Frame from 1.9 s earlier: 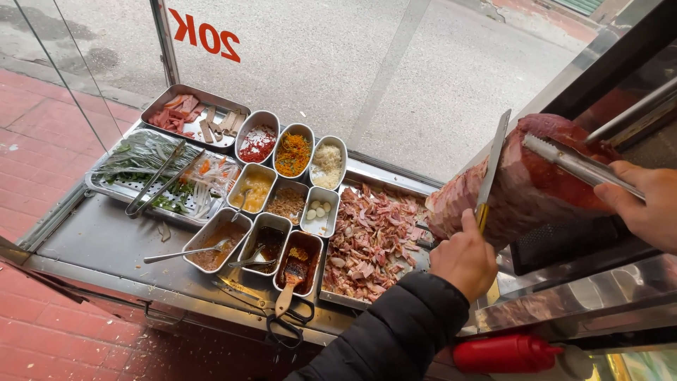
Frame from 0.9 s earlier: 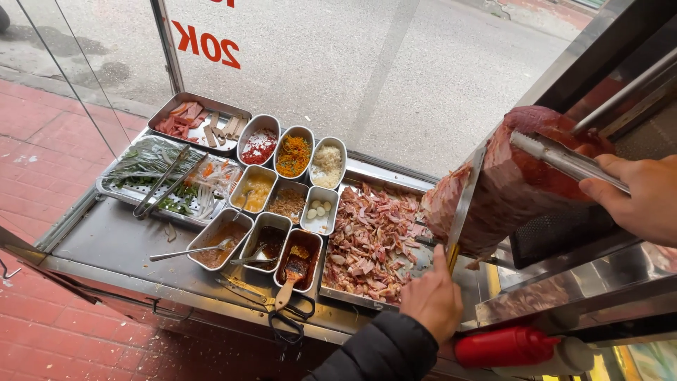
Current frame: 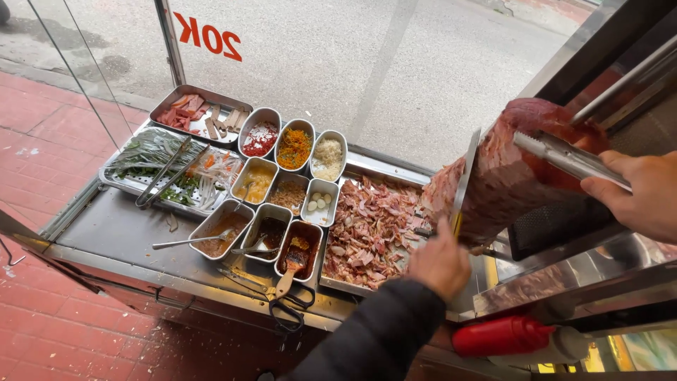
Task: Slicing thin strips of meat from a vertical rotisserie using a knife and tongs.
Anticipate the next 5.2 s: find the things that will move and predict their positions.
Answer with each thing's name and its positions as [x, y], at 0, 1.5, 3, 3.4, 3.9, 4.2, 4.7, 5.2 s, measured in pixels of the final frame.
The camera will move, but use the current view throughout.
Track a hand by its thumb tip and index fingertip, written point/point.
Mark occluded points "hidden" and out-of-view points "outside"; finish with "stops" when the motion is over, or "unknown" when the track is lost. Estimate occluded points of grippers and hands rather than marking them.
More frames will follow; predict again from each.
long knife with yellow handle: [463, 185] [449, 209] [444, 205] [446, 204] [447, 204] [450, 184] [443, 205] [443, 204]
left hand: [458, 245]/[441, 217] [439, 276]/[424, 244] [435, 263]/[427, 252] [440, 265]/[430, 255] [443, 265]/[429, 245] [448, 234]/[427, 209] [433, 263]/[426, 253] [435, 257]/[429, 255]
right hand: [585, 180]/[600, 161] [581, 185]/[598, 180] [579, 184]/[594, 180] [579, 185]/[598, 161] [581, 193]/[593, 188] [579, 189]/[594, 184] [580, 185]/[594, 178] [582, 190]/[598, 184]

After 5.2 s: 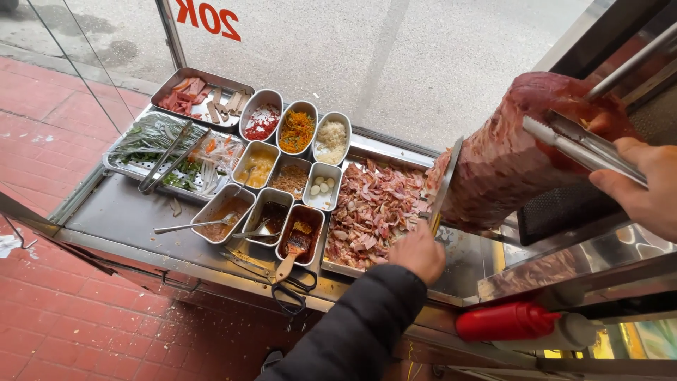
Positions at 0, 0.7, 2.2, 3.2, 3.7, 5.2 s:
long knife with yellow handle: [444, 187] [441, 191] [438, 180] [411, 230] [423, 227] [511, 125]
steel serrated tongs: [582, 144] [572, 141] [573, 146] [571, 154] [599, 155] [595, 124]
left hand: [435, 242]/[429, 240] [429, 250]/[420, 236] [435, 230]/[420, 214] [404, 278]/[392, 270] [426, 251]/[422, 230] [485, 210]/[470, 173]
right hand: [593, 172]/[612, 165] [580, 166]/[607, 161] [581, 176]/[609, 170] [576, 187]/[607, 166] [618, 186]/[616, 165] [590, 131]/[607, 112]

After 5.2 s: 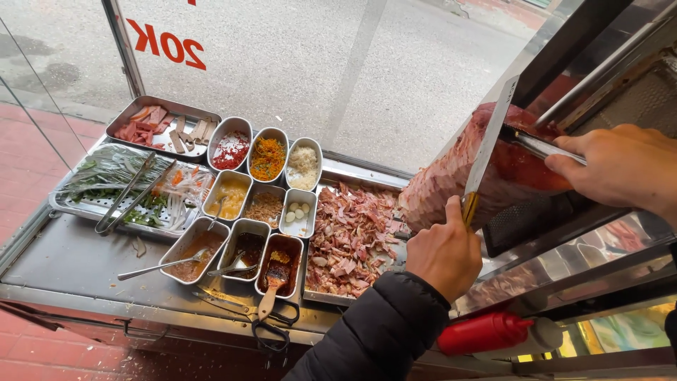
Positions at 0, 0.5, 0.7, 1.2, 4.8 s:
long knife with yellow handle: [484, 153] [475, 162] [483, 138] [486, 125] [316, 225]
steel serrated tongs: [550, 149] [545, 146] [543, 145] [542, 146] [372, 213]
left hand: [470, 231]/[451, 197] [457, 238]/[449, 216] [473, 209]/[464, 195] [473, 200]/[464, 192] [294, 270]/[291, 242]
right hand: [548, 155]/[558, 138] [545, 156]/[557, 140] [544, 156]/[556, 137] [540, 157]/[556, 137] [369, 229]/[377, 219]

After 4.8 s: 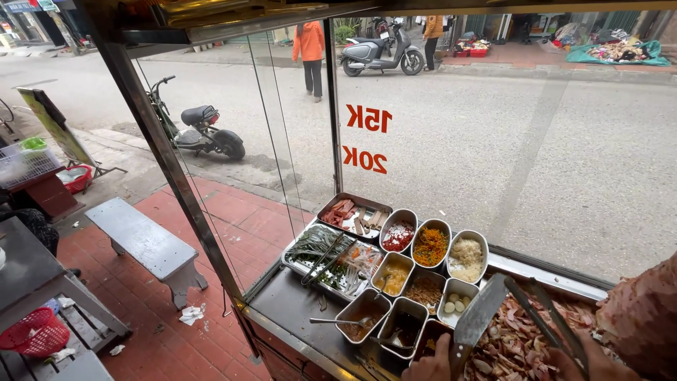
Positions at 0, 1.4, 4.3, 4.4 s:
long knife with yellow handle: [476, 321] [487, 311] hidden [509, 372]
steel serrated tongs: [550, 323] [562, 319] [618, 369] [621, 372]
left hand: [449, 365]/[447, 333] [471, 371]/[454, 327] unknown
right hand: [546, 342]/[559, 333] [559, 343]/[587, 326] outside/[646, 375] outside/[649, 378]

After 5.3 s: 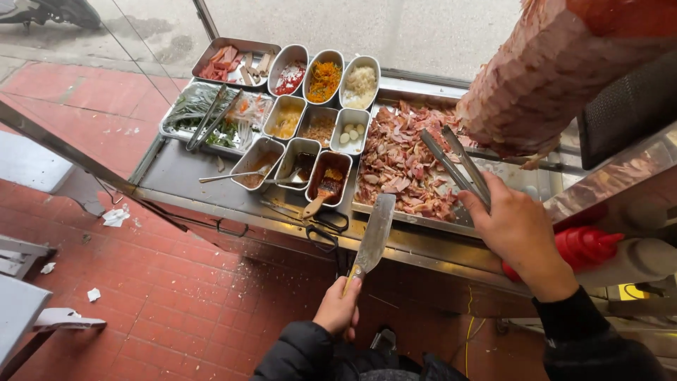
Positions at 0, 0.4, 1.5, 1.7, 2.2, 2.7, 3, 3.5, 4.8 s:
long knife with yellow handle: [372, 241] [374, 186] [382, 144] [426, 87] [439, 59] [474, 6] [489, 54] [483, 57] [500, 24]
steel serrated tongs: [459, 169] [460, 175] [463, 106] [497, 78] outside outside outside outside outside
left hand: [358, 279]/[357, 293] [361, 241]/[361, 213] [396, 190]/[395, 186] [417, 158]/[413, 149] [411, 131]/[412, 115] [453, 94]/[456, 82] [465, 136]/[460, 113] [460, 141]/[460, 121] [478, 120]/[469, 97]
right hand: [463, 192]/[481, 175] [465, 204]/[484, 186] [464, 137]/[485, 113] [495, 113]/[527, 81] [650, 30]/outside outside outside outside outside

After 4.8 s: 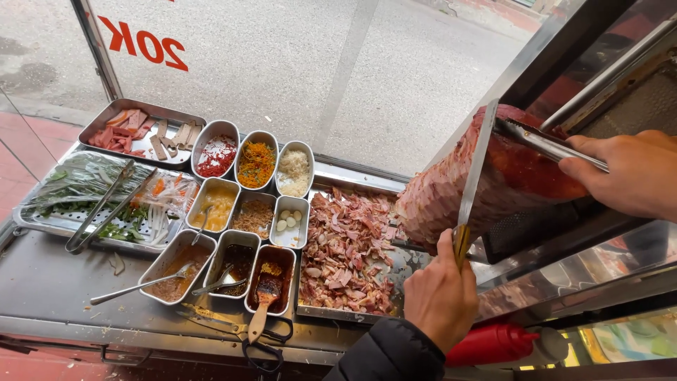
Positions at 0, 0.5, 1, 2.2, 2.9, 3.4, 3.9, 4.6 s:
long knife with yellow handle: [474, 178] [478, 151] [483, 135] [475, 156] [466, 182] [466, 165] [462, 172] [454, 187]
left hand: [466, 258]/[447, 229] [471, 226]/[459, 207] [473, 219]/[464, 214] [469, 236]/[453, 210] [462, 257]/[445, 230] [459, 241]/[451, 228] [457, 250]/[447, 235] [450, 257]/[438, 240]
right hand: [564, 159]/[576, 137] [564, 157]/[574, 135] [567, 158]/[577, 134] [557, 159]/[573, 135] [555, 161]/[572, 134] [550, 162]/[568, 135] [557, 166]/[572, 139] [559, 171]/[572, 144]

